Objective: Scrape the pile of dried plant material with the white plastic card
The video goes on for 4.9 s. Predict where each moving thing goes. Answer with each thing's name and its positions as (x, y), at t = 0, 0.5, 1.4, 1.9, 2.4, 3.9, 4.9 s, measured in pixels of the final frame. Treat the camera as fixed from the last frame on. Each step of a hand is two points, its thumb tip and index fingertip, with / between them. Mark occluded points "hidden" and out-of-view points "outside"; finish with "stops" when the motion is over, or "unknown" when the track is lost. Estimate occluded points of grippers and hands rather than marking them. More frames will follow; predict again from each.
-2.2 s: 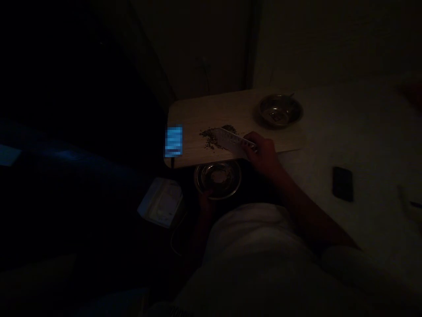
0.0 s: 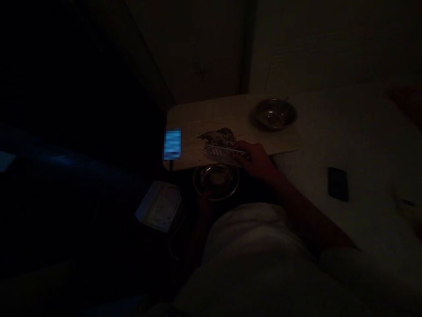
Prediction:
white slotted plastic card: (224, 154) (221, 154) (207, 155) (210, 164) (228, 151) (235, 146) (233, 150)
right hand: (234, 157)/(231, 153) (230, 155)/(227, 151) (217, 157)/(213, 153) (222, 164)/(217, 162) (237, 155)/(235, 151) (243, 148)/(242, 145) (241, 152)/(240, 149)

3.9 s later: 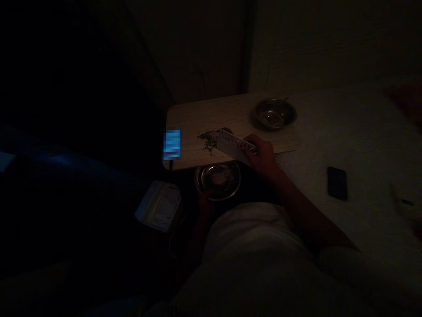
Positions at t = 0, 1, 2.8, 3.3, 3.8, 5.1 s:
white slotted plastic card: (235, 146) (233, 150) (230, 155) (231, 153) (228, 152) (260, 136)
right hand: (243, 148)/(242, 145) (241, 152)/(240, 149) (239, 158)/(236, 155) (239, 155)/(237, 153) (235, 155)/(235, 152) (268, 137)/(270, 132)

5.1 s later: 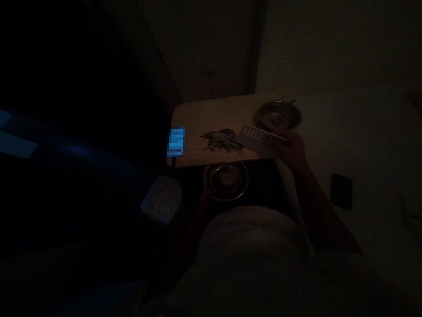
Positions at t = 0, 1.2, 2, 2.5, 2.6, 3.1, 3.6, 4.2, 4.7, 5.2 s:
white slotted plastic card: (259, 140) (261, 129) (267, 135) (260, 139) (259, 139) (252, 139) (260, 146) (261, 143) (261, 135) (271, 137)
round steel bowl: (225, 180) (241, 175) (243, 173) (243, 178) stops
left hand: (217, 189)/(215, 180) (232, 186)/(230, 173) (234, 184)/(233, 175) (235, 188)/(234, 180) (235, 187)/(234, 179) (231, 186)/(228, 176) (229, 188)/(229, 179) (229, 188)/(230, 177) stops
right hand: (267, 142)/(269, 137) (270, 129)/(271, 125) (279, 134)/(280, 130) (271, 137)/(272, 134) (268, 136)/(270, 132) (262, 136)/(264, 130) (269, 141)/(271, 137) (270, 137)/(273, 134) (272, 132)/(274, 128) (281, 134)/(285, 132)

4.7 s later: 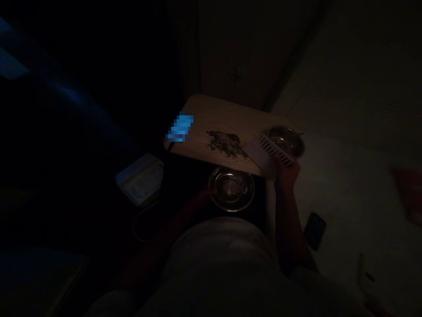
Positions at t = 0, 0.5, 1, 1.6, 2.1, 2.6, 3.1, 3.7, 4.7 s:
white slotted plastic card: (265, 154) (274, 160) (271, 165) (271, 165) (268, 164) (264, 164) (261, 163) (260, 165) (264, 166)
right hand: (275, 155)/(279, 153) (284, 161)/(287, 160) (282, 164)/(285, 165) (282, 165)/(286, 166) (278, 164)/(281, 164) (274, 165)/(276, 164) (270, 165)/(272, 164) (268, 166)/(270, 164) (273, 166)/(276, 165)

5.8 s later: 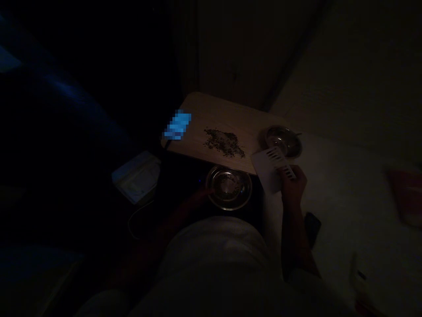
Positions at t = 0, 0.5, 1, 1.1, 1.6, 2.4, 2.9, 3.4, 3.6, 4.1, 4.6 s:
white slotted plastic card: (272, 169) (263, 163) (255, 163) (254, 164) (261, 161) (264, 167) (263, 167) (264, 169) (269, 167) (264, 165) (264, 167)
right hand: (280, 169)/(283, 170) (271, 164)/(274, 163) (263, 166)/(264, 166) (262, 166)/(263, 166) (270, 164)/(271, 164) (272, 166)/(274, 168) (271, 167)/(274, 168) (273, 168)/(276, 169) (278, 167)/(281, 168) (273, 167)/(275, 167) (273, 167)/(275, 167)

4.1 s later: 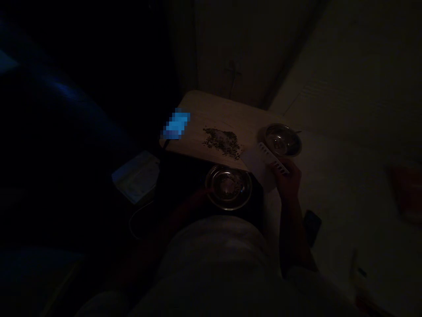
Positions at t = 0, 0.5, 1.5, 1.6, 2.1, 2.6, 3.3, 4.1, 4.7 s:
white slotted plastic card: (262, 164) (263, 166) (261, 169) (261, 169) (261, 171) (264, 168) (258, 167) (257, 167) (254, 167)
right hand: (272, 165)/(274, 165) (271, 165)/(274, 165) (271, 168)/(273, 168) (270, 168)/(273, 169) (269, 168)/(272, 169) (272, 166)/(274, 167) (266, 166)/(270, 167) (265, 166)/(267, 167) (263, 167)/(265, 168)

